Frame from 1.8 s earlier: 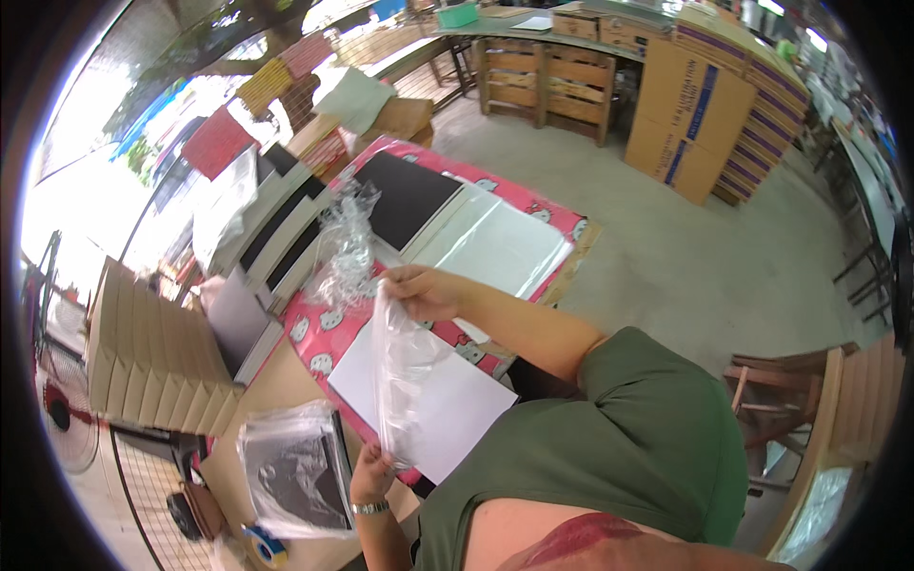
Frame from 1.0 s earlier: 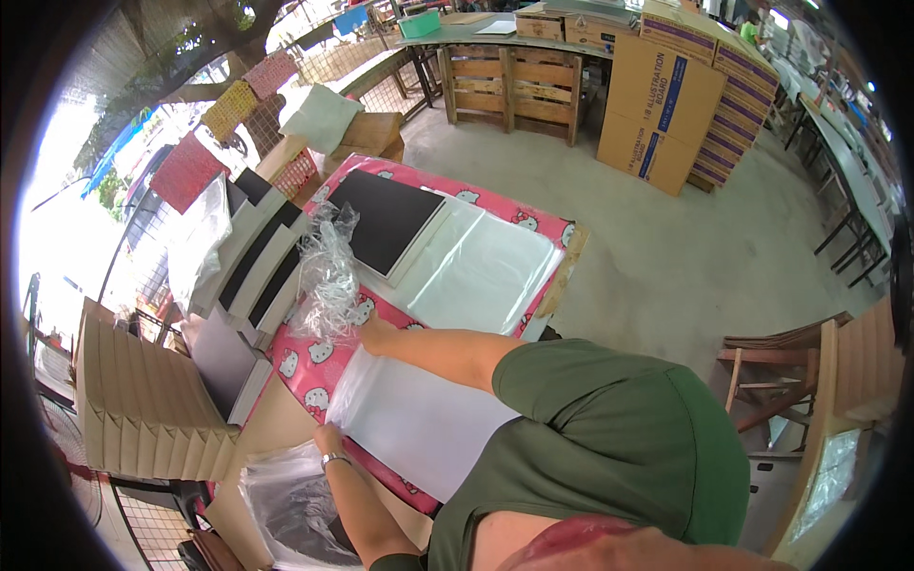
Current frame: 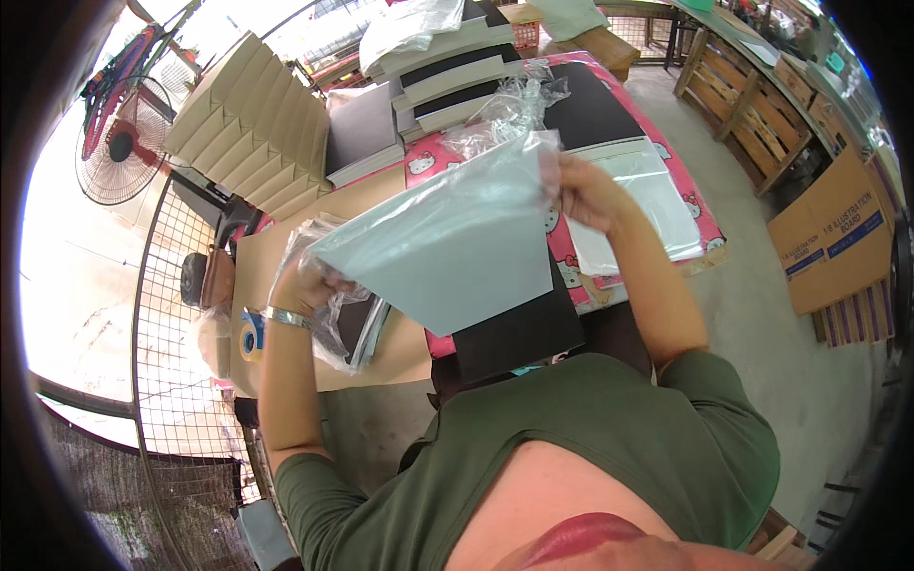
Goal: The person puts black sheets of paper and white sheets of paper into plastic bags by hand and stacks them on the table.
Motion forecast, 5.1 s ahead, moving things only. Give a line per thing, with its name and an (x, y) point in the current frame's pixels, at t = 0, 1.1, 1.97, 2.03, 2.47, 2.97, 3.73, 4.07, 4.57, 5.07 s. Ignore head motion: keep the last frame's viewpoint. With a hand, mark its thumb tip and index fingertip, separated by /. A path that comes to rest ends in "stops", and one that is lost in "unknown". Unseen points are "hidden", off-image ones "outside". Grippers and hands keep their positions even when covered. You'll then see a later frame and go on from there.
white paper sheet: (457, 250) (388, 266) (332, 287) stops
clear plastic bag: (436, 200) (384, 264) (333, 284) stops
clear plastic bag: hidden hidden (622, 208) (625, 211) (622, 213) (614, 253) (550, 311) (548, 307) (479, 286) (475, 221)
left hand: (340, 253)/(343, 242) (373, 360)/(384, 367) (342, 340)/(344, 361) (352, 331)/(353, 350) (517, 273)/(508, 273) (560, 266)/(557, 265) (449, 265)/(463, 264) (426, 304)/(445, 290) (367, 295)/(402, 275) (404, 243)/(412, 241)
right hand: (549, 175)/(531, 163) (476, 301)/(481, 300) (603, 261)/(601, 239) (603, 271)/(601, 253) (607, 227)/(607, 224) (579, 253)/(579, 242) (494, 272)/(498, 281) (546, 263)/(538, 271) (560, 267)/(552, 268) (533, 192)/(523, 182)

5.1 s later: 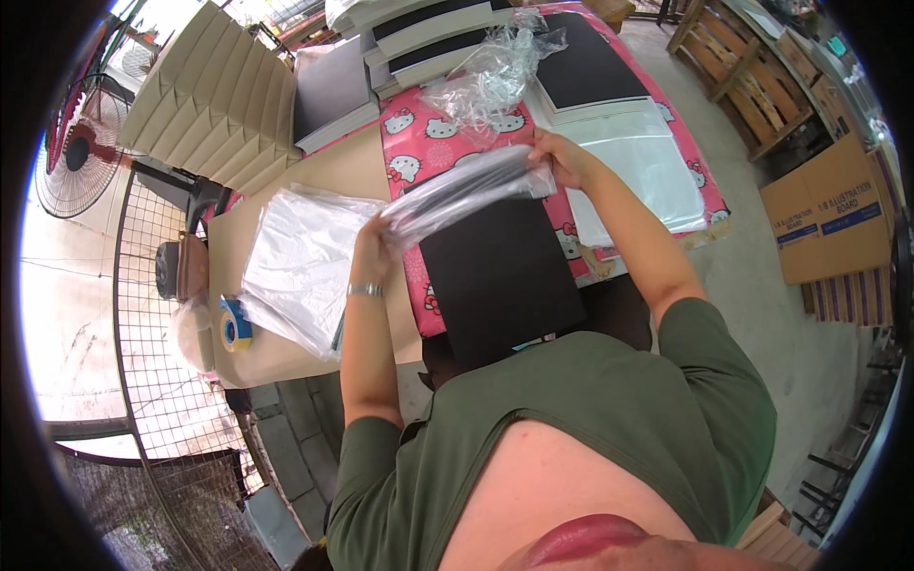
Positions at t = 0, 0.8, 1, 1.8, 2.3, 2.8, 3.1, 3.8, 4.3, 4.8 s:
black paper sheet: (500, 271) (479, 240) (426, 201) (497, 291) (433, 209) (306, 263) (310, 275) stops
clear plastic bag: (466, 190) (438, 133) (405, 104) (496, 289) (432, 211) (305, 260) (312, 271) stops
clear plastic bag: hidden hidden hidden hidden hidden hidden (622, 167) (624, 189) (539, 267) (497, 267)
left hand: (385, 214)/(394, 210) (365, 159)/(366, 172) (288, 149)/(302, 155) (412, 286)/(407, 273) (428, 302)/(419, 297) (328, 327)/(328, 336) (333, 336)/(324, 353) (539, 259)/(537, 238) (497, 247)/(487, 240) (464, 255)/(451, 232)
right hand: (531, 155)/(519, 143) (498, 96)/(503, 100) (509, 42)/(493, 45) (544, 212)/(526, 211) (521, 250)/(532, 236) (367, 229)/(372, 227) (493, 154)/(495, 143) (578, 249)/(569, 238) (522, 228)/(525, 229) (484, 207)/(490, 214)

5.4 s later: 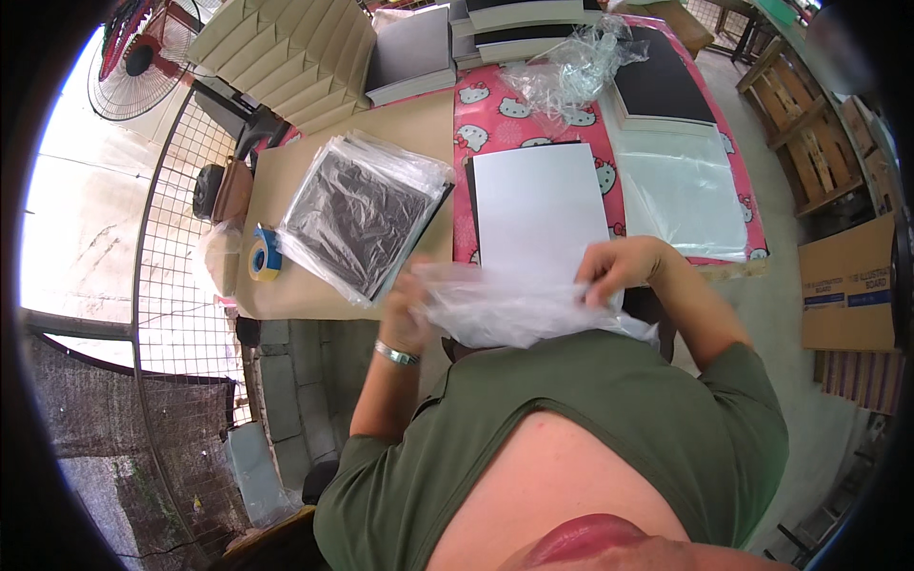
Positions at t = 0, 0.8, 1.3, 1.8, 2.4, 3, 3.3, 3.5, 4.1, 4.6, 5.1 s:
white paper sheet: (540, 228) (540, 228) (540, 228) (537, 230) (521, 220) (524, 254) (540, 245) (514, 209) (355, 204) (360, 211) (360, 211)
clear plastic bag: (517, 307) (527, 231) (535, 167) (518, 133) (503, 164) (524, 251) (542, 242) (516, 206) (356, 201) (361, 209) (361, 209)
clear plastic bag: hidden hidden hidden hidden hidden hidden hidden hidden (668, 189) (674, 187) (597, 254)
left hand: (435, 299)/(459, 278) (434, 231)/(455, 210) (450, 169)/(465, 165) (457, 149)/(458, 154) (364, 169)/(381, 174) (464, 322)/(468, 327) (449, 325)/(460, 330) (445, 297)/(447, 290) (348, 281)/(348, 284) (495, 254)/(486, 231) (564, 227)/(560, 216)
right hand: (590, 281)/(583, 281) (605, 206)/(592, 204) (595, 146)/(586, 136) (580, 115)/(580, 116) (632, 179)/(619, 162) (602, 301)/(602, 308) (594, 319)/(590, 318) (574, 274)/(577, 278) (688, 118)/(682, 106) (632, 217)/(628, 210) (593, 224)/(591, 214)

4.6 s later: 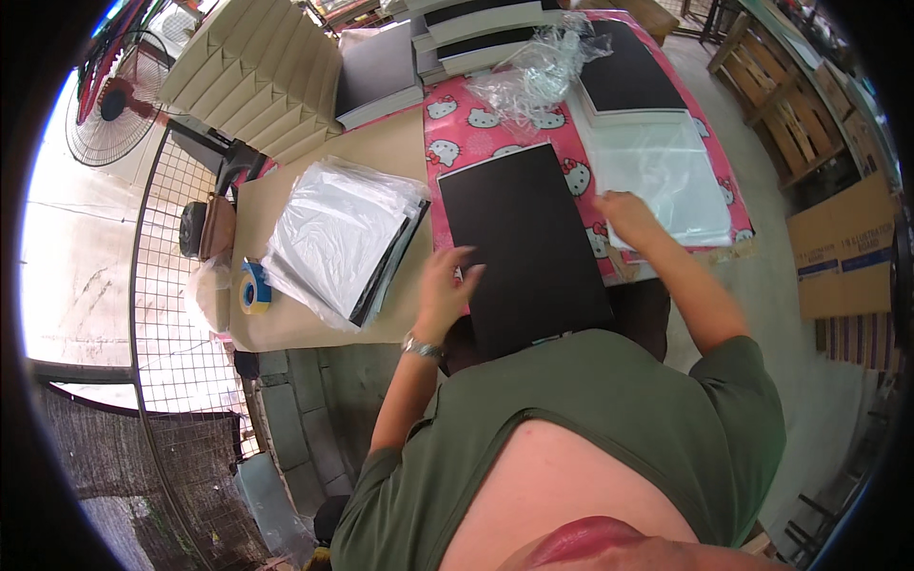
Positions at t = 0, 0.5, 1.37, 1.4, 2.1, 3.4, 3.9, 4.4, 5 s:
black paper sheet: (524, 246) (524, 246) (524, 246) (524, 246) (524, 246) (494, 185) (499, 181) (525, 246) (469, 245)
clear plastic bag: (650, 178) (577, 259) (481, 308) (480, 302) (502, 263) (467, 91) (495, 169) (526, 243) (471, 237)
left hand: (474, 270)/(462, 249) (537, 237)/(531, 227) (416, 309)/(439, 305) (409, 314)/(435, 309) (412, 252)/(441, 239) (345, 124)/(353, 127) (446, 279)/(444, 282) (469, 352)/(473, 360) (440, 300)/(438, 291)
right hand: (609, 215)/(604, 209) (564, 231)/(562, 221) (575, 297)/(571, 305) (571, 281)/(567, 290) (585, 239)/(574, 240) (562, 48)/(547, 46) (600, 232)/(589, 224) (613, 316)/(613, 331) (573, 296)/(569, 284)

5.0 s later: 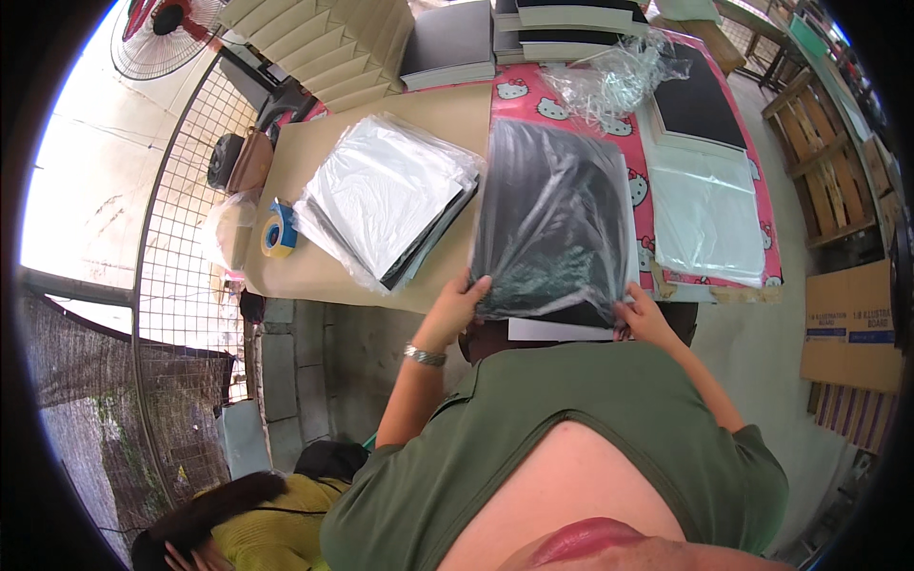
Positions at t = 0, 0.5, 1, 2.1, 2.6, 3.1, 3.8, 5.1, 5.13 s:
black paper sheet: (551, 226) (391, 190) (414, 192) stops
clear plastic bag: (551, 218) (388, 182) (414, 189) stops
clear plastic bag: hidden (707, 212) (700, 214) (650, 290) (632, 267) (638, 267) (612, 250) (631, 210) (629, 211)
left hand: (489, 276)/(486, 266) (375, 248)/(370, 252) (463, 245)/(447, 234) (602, 269)/(604, 264) (590, 230)/(591, 209) (579, 234)/(563, 218) (537, 223)/(548, 219) (512, 241)/(533, 232) (518, 250)/(535, 239)
right hand: (616, 302)/(613, 290) (465, 182)/(464, 172) (675, 255)/(683, 251) (628, 252)/(623, 237) (618, 220)/(615, 211) (609, 198)/(610, 203) (592, 242)/(589, 251) (670, 161)/(658, 155) (666, 153)/(654, 149)

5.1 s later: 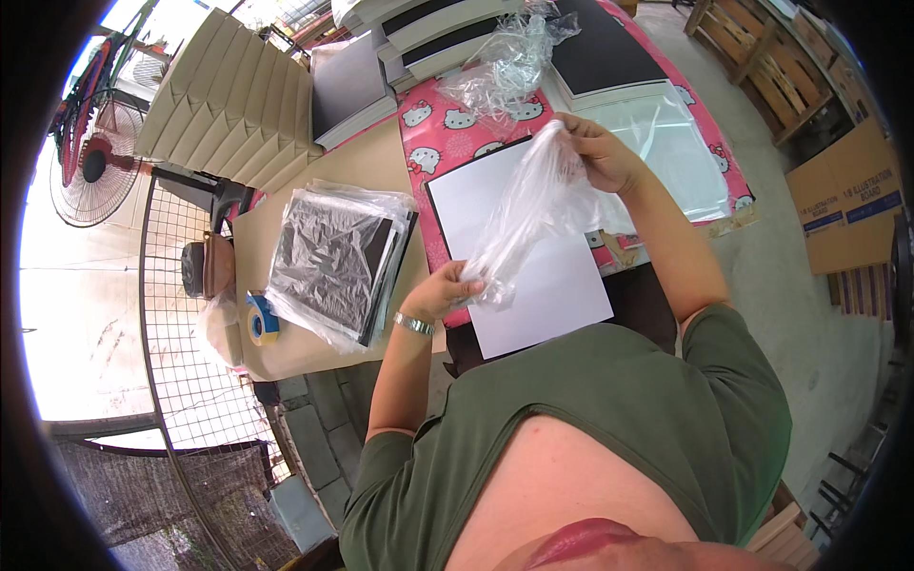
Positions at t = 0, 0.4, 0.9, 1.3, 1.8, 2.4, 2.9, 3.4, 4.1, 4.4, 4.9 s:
white paper sheet: (517, 250) (524, 245) (504, 218) (459, 203) (501, 231) (397, 229) (312, 268) (314, 281) stops
clear plastic bag: (531, 211) (482, 157) (459, 109) (427, 144) (496, 230) (394, 230) (312, 267) (314, 281) stops
clear plastic bag: hidden hidden hidden hidden hidden (652, 170) (654, 167) (632, 195) (548, 273) (516, 242) (533, 246)
left hand: (458, 277)/(475, 258) (424, 180)/(431, 178) (393, 149)/(386, 161) (319, 179)/(324, 179) (455, 316)/(462, 316) (369, 332)/(379, 334) (339, 326)/(348, 331) (544, 277)/(543, 233) (473, 223)/(472, 207) (456, 193)/(467, 175) (489, 207)/(471, 195)
right hand: (562, 128)/(549, 128) (535, 130)/(533, 121) (526, 76)/(528, 73) (552, 82)/(535, 73) (595, 253)/(587, 250) (498, 272)/(497, 265) (639, 162)/(654, 149) (581, 256)/(567, 250) (531, 184)/(532, 186) (522, 177)/(525, 175) (517, 149)/(520, 159)

